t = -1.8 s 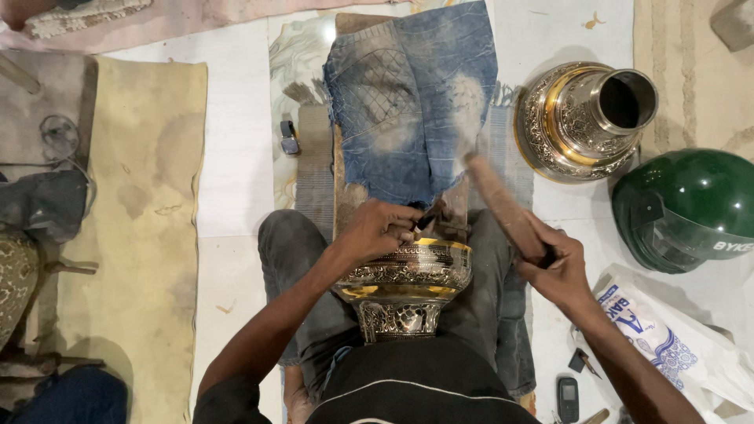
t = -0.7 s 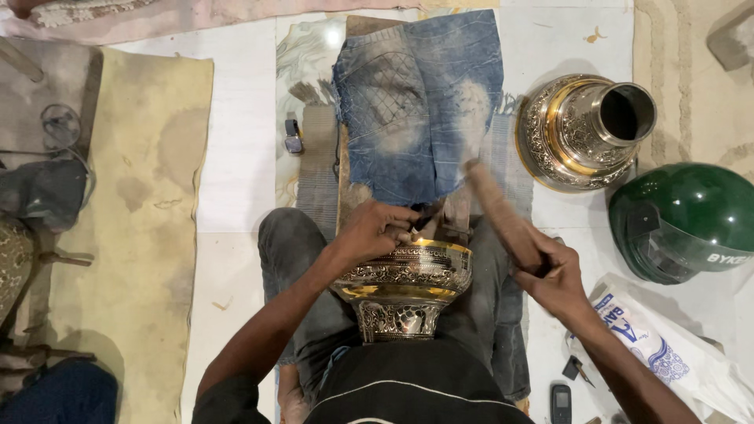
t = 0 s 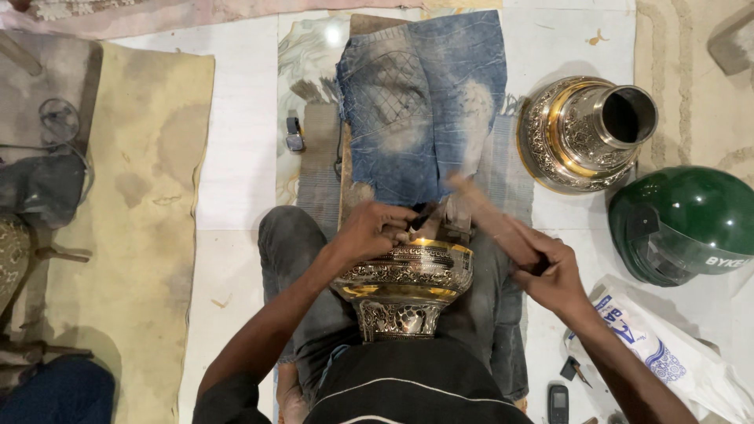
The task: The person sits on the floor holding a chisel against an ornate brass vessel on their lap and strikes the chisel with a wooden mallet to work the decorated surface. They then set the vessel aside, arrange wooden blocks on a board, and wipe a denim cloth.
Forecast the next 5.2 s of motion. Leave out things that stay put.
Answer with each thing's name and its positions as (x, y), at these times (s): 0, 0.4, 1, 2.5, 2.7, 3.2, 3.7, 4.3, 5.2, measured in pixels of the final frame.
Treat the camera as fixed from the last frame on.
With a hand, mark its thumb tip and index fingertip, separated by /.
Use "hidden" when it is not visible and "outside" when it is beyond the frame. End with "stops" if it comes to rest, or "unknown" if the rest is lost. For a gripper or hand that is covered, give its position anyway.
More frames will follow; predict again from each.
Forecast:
small dark metal chisel: (417, 220) (416, 219) (411, 221) (409, 219) (407, 218) (406, 218) stops
dark wooden mallet stick: (495, 221) (498, 217) (475, 224) (484, 210) (486, 204) (475, 216) (465, 215) (464, 211) (461, 210)
left hand: (400, 237)/(418, 219) (398, 237)/(417, 220) (394, 234)/(412, 215) (387, 237)/(410, 218) (385, 235)/(411, 215) (390, 234)/(406, 213) (388, 234)/(405, 216) (385, 234)/(405, 217) (382, 231)/(401, 213)
right hand: (519, 275)/(508, 222) (518, 275)/(505, 219) (515, 269)/(505, 215) (514, 263)/(498, 210) (516, 257)/(497, 209) (512, 260)/(492, 207) (512, 254)/(495, 205) (503, 250)/(484, 198) (508, 249)/(483, 199)

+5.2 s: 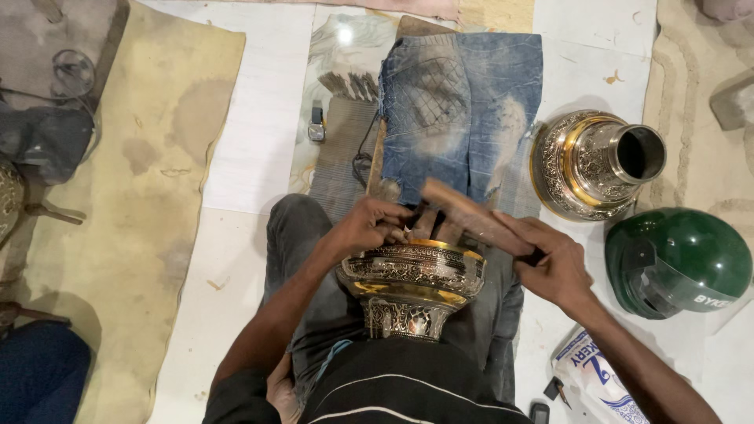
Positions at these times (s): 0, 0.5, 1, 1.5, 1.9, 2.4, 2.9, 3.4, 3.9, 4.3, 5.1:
ornate brass vessel with gold bands: (411, 283) (411, 283) (411, 283) (411, 283) (411, 283) (411, 283) (411, 283) (411, 278) (412, 272) (411, 291) (376, 370)
small dark metal chisel: (413, 218) (409, 218) (408, 218) (403, 218) (401, 218) (317, 226) (350, 297) (363, 321) (385, 339) (404, 354) outside
dark wooden mallet stick: (478, 220) (479, 222) (488, 210) (491, 201) (480, 199) (528, 202) (536, 268) (537, 281) stops
left hand: (393, 231)/(414, 216) (388, 231)/(411, 212) (391, 232)/(412, 215) (390, 234)/(409, 218) (383, 234)/(406, 219) (330, 225)/(330, 220) (361, 311)/(349, 289) (378, 329)/(365, 300) (399, 309)/(405, 307) (398, 336)/(404, 337) outside/(332, 421)
right hand: (517, 264)/(500, 213) (521, 265)/(510, 209) (513, 263)/(498, 204) (512, 260)/(492, 203) (502, 252)/(491, 193) (520, 247)/(535, 208) (528, 280)/(534, 269) (480, 297)/(492, 274) (497, 236)/(479, 230) (498, 256)/(488, 252) (491, 314)/(461, 277)

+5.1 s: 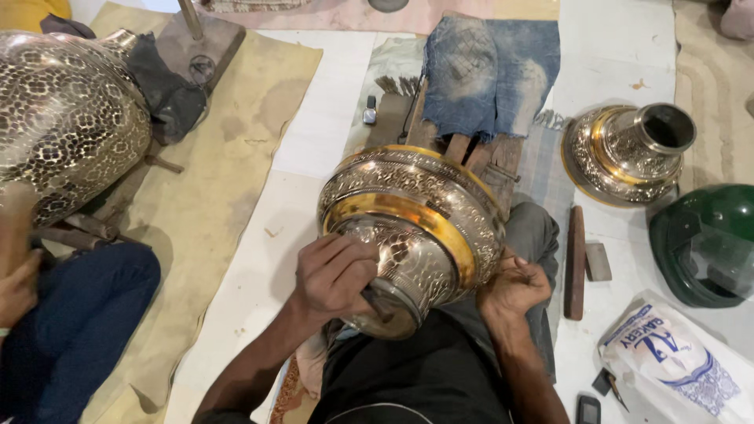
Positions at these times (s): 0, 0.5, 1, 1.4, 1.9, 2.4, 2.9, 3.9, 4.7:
ornate brass vessel with gold bands: (409, 236) (373, 244) (306, 240) (229, 275) (236, 317) (217, 334) (217, 334) hidden hidden
small dark metal chisel: (377, 305) (336, 297) (268, 264) (227, 272) (176, 299) (136, 344) (224, 263) (461, 132) hidden
blue denim cloth: (489, 78) (489, 78) (489, 78) (489, 78) (489, 78) (489, 78) (489, 78) (488, 66) (592, 278)
left hand: (403, 292)/(368, 270) (352, 292)/(333, 273) (271, 260)/(266, 259) (225, 278)/(222, 261) (193, 313)/(176, 293) (160, 346)/(143, 342) (239, 254)/(241, 265) (472, 135)/(459, 134) (444, 165)/(441, 174)
right hand: (523, 262)/(493, 233) (488, 243)/(465, 232) (450, 266)/(435, 266) (444, 271)/(434, 267) (445, 272)/(436, 268) (444, 274)/(435, 271) (472, 291)/(472, 279) (501, 361)/(508, 358) (659, 326)/(667, 308)

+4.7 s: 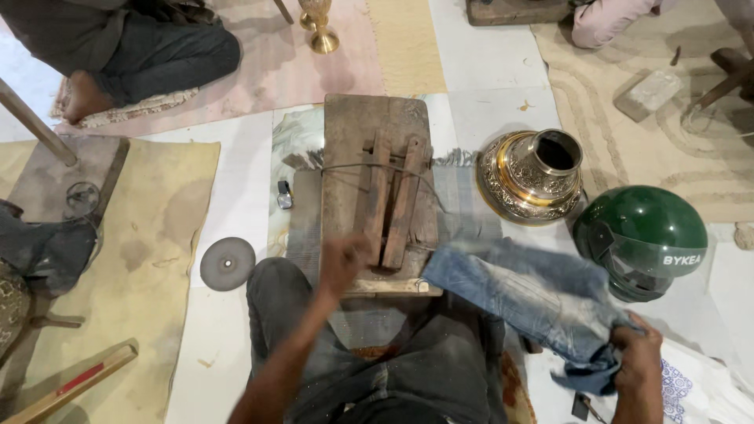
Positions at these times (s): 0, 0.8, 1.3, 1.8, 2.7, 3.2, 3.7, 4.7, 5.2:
small dark metal chisel: hidden (367, 318) (325, 265) (314, 236) hidden hidden hidden hidden hidden
blue denim cloth: (542, 304) (503, 313) stops
bolted pair of wooden blocks: (392, 203) (399, 200) (482, 149) (474, 195) hidden hidden (422, 204) stops
low wooden board stool: (377, 194) (377, 194) (377, 194) (377, 194) (381, 205) (369, 205) (572, 267) outside outside
left hand: (371, 243)/(371, 252) (364, 314)/(368, 303) (331, 261)/(332, 258) (328, 233)/(324, 232) (341, 252)/(332, 236) (309, 251)/(301, 216) (460, 325)/(460, 254) outside (509, 357)/(503, 363)
right hand: (613, 333)/(614, 310) (401, 204)/(438, 164) (492, 147)/(480, 142) (471, 176)/(485, 174) (433, 263)/(432, 261) (417, 260)/(437, 238) (574, 398)/(626, 389) outside outside

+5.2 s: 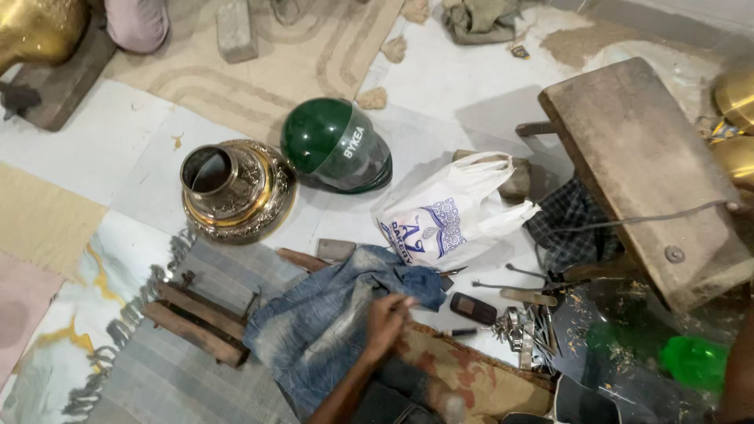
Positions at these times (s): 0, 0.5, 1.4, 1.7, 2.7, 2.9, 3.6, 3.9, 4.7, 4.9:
blue denim cloth: (330, 318) (330, 318) (330, 318) (337, 327) (289, 371) stops
bolted pair of wooden blocks: (198, 323) (198, 323) (198, 323) (198, 323) (199, 375) (210, 370) (209, 360) (206, 362) (212, 358) (219, 364)
low wooden board stool: (654, 183) (676, 170) hidden hidden hidden hidden hidden hidden hidden hidden
left hand: (410, 303)/(415, 308) (345, 343)/(344, 345) (328, 411)/(328, 414) outside (201, 373)/(140, 414) (212, 376)/(157, 390) (204, 370)/(160, 382) (204, 366)/(148, 374) (205, 369)/(172, 374) (221, 373)/(197, 383)
right hand: (695, 184)/(698, 162) (520, 272)/(531, 247) (466, 325)/(464, 299) (402, 327)/(390, 316) (214, 375)/(202, 342) (222, 367)/(219, 336) (223, 358)/(234, 333) (219, 355)/(211, 322) (225, 355)/(221, 325) (230, 359)/(240, 321)

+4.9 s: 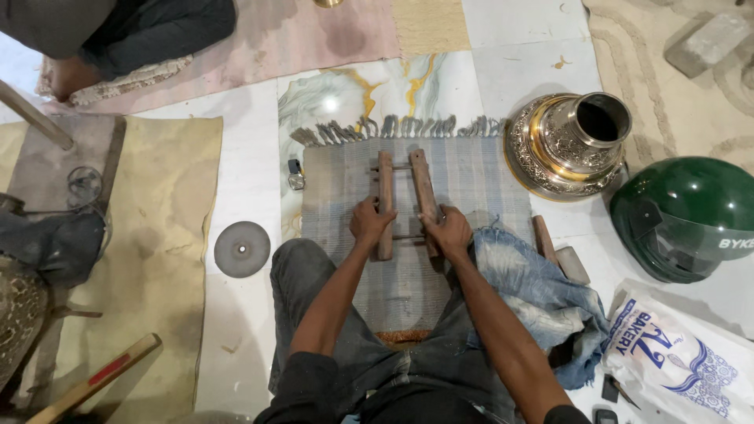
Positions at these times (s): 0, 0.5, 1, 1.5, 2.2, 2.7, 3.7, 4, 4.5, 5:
left hand: (401, 209)/(382, 195) (366, 251)/(366, 242) (381, 224)/(373, 212) (380, 151)/(376, 141) (381, 156)/(379, 160) (380, 157)/(379, 161) (379, 156)/(379, 162) (365, 152)/(375, 174) (353, 145)/(376, 159) (367, 152)/(379, 187)
right hand: (416, 211)/(441, 200) (453, 213)/(450, 219) (433, 221)/(443, 213) (437, 172)/(439, 163) (441, 157)/(435, 168) (440, 159)/(441, 165) (438, 159)/(439, 166) (438, 160)/(439, 167) stops

